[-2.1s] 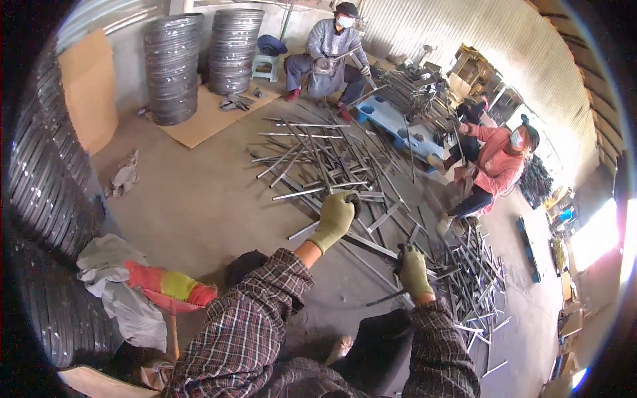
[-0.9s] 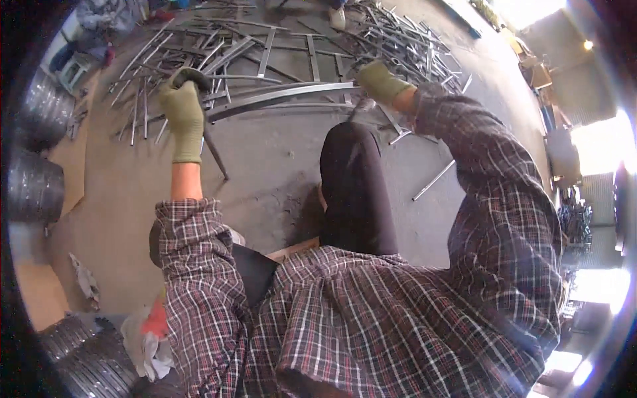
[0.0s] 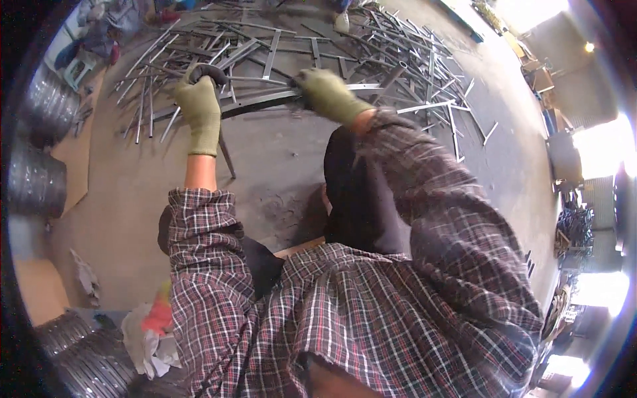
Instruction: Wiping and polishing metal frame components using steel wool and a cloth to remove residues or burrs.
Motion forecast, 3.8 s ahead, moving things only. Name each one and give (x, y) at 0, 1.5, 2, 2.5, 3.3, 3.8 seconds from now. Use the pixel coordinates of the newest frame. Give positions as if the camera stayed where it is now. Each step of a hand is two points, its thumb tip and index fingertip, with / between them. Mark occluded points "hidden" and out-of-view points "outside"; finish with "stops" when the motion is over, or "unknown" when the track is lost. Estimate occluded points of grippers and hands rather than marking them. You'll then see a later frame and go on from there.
H-shaped metal frame: (291, 96) (308, 88) (303, 78) (313, 85) (310, 81) (299, 81)
steel wool wad: (302, 92) (255, 101) (232, 104) (253, 117) (243, 114) (309, 87)
left hand: (209, 78)/(216, 70) (227, 78)/(240, 73) (224, 60)/(226, 43) (238, 70)/(237, 56) (234, 68)/(240, 52) (224, 59)/(224, 48)
right hand: (304, 92)/(302, 88) (260, 103)/(257, 97) (225, 105)/(219, 90) (234, 119)/(237, 105) (236, 106)/(237, 89) (302, 92)/(309, 70)

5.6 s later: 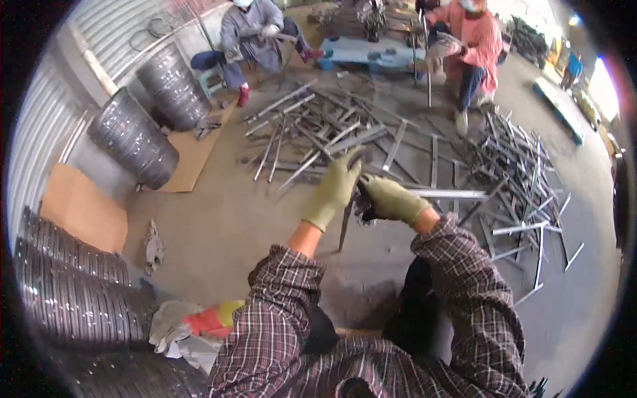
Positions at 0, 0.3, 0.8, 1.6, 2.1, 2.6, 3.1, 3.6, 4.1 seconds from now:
steel wool wad: (363, 204) (359, 205) (357, 198) (361, 191) (383, 181) (384, 174) (365, 185) (358, 206) (357, 213)
left hand: (360, 160)/(362, 148) (362, 162)/(363, 147) (357, 153)/(359, 141) (358, 153)/(360, 141) (360, 155)/(361, 143) (358, 152)/(360, 143) (356, 153)/(359, 145) (363, 151)/(370, 150) (368, 157)/(375, 157)
right hand: (364, 206)/(363, 190) (360, 201)/(360, 190) (353, 190)/(357, 180) (354, 187)/(357, 165) (384, 168)/(387, 158) (379, 188)/(385, 173) (370, 206)/(367, 193) (351, 212)/(356, 199) (355, 213)/(363, 200)

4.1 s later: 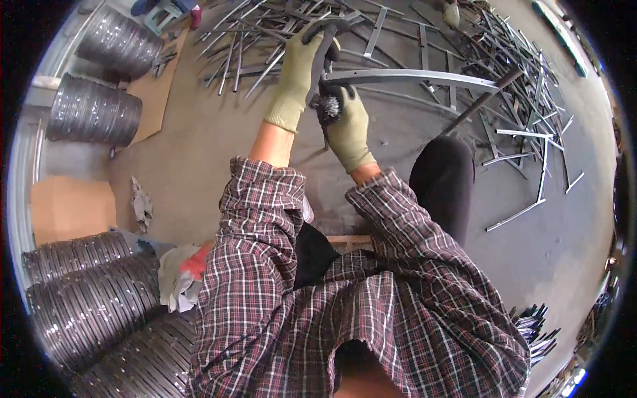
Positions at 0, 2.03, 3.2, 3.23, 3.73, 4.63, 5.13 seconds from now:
H-shaped metal frame: (410, 76) (435, 100) (421, 73) (418, 71) (425, 86) (424, 76) (429, 77)
steel wool wad: (326, 105) (351, 77) (338, 72) (332, 71) (342, 88) (438, 77) (444, 78)
left hand: (328, 34)/(339, 34) (331, 65)/(334, 42) (328, 34)/(335, 23) (324, 33)/(331, 22) (334, 55)/(344, 34) (342, 43)/(357, 29) (331, 47)/(346, 33)
right hand: (324, 105)/(331, 88) (339, 73)/(332, 70) (335, 69)/(339, 57) (332, 65)/(337, 55) (328, 83)/(329, 82) (443, 77)/(438, 66) (452, 82)/(447, 71)

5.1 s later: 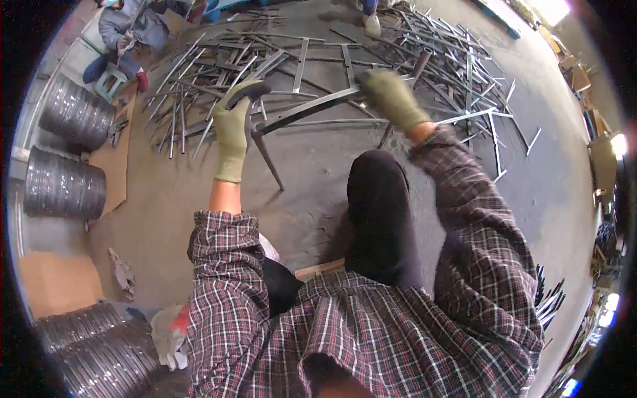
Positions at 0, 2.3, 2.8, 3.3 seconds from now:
H-shaped metal frame: (336, 98) (343, 86) (359, 116) (387, 123)
steel wool wad: (362, 92) (404, 76) (418, 85) (426, 103)
left hand: (248, 98)/(257, 82) (342, 93)/(330, 82) (360, 122)/(350, 119) (388, 133)/(377, 126)
right hand: (370, 93)/(363, 85) (409, 79)/(409, 75) (423, 81)/(405, 75) (421, 101)/(418, 99)

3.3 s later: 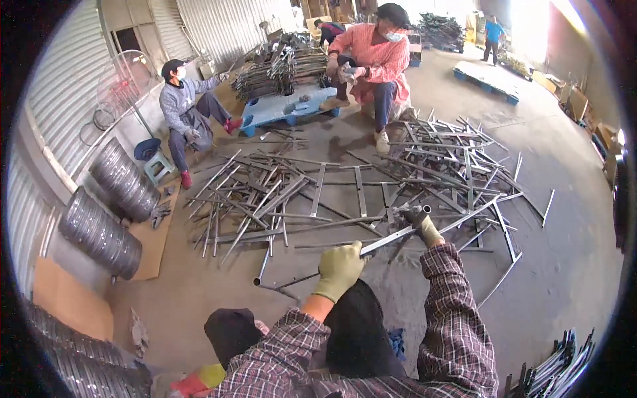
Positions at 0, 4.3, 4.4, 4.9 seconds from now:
H-shaped metal frame: (364, 250) (309, 238) (318, 236) (307, 241)
steel wool wad: (411, 215) (317, 242) (301, 272) (290, 277)
left hand: (366, 258)/(356, 253) (263, 243)/(279, 260) (273, 238)/(287, 254) (261, 245)/(275, 255)
right hand: (406, 215)/(404, 213) (316, 235)/(313, 229) (292, 257)/(292, 254) (275, 275)/(284, 260)

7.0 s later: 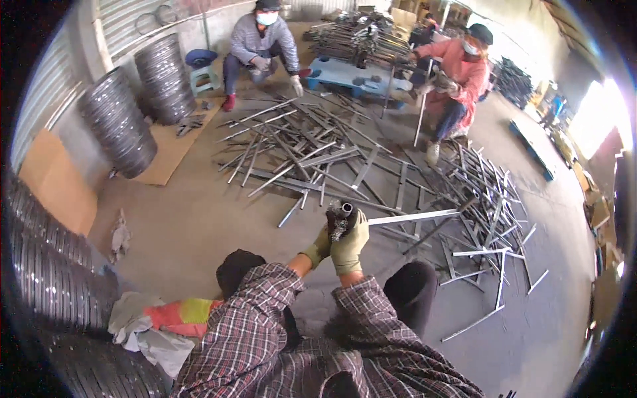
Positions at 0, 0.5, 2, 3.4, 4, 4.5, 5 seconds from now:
H-shaped metal frame: (403, 218) (405, 223) (415, 235) (362, 216) (356, 205) (352, 211) (341, 204)
steel wool wad: (339, 223) (340, 227) (349, 231) (453, 213) (432, 204) (412, 216) (410, 207)
left hand: (350, 235)/(351, 223) (352, 240)/(355, 229) (351, 250)/(359, 241) (296, 215)/(300, 208) (314, 226)/(312, 214) (370, 226)/(359, 218) (367, 217)/(360, 209)
right hand: (337, 218)/(349, 207) (332, 227)/(328, 219) (340, 229)/(336, 221) (462, 215)/(465, 204) (430, 196)/(432, 194) (406, 209)/(403, 204) (409, 199)/(416, 191)

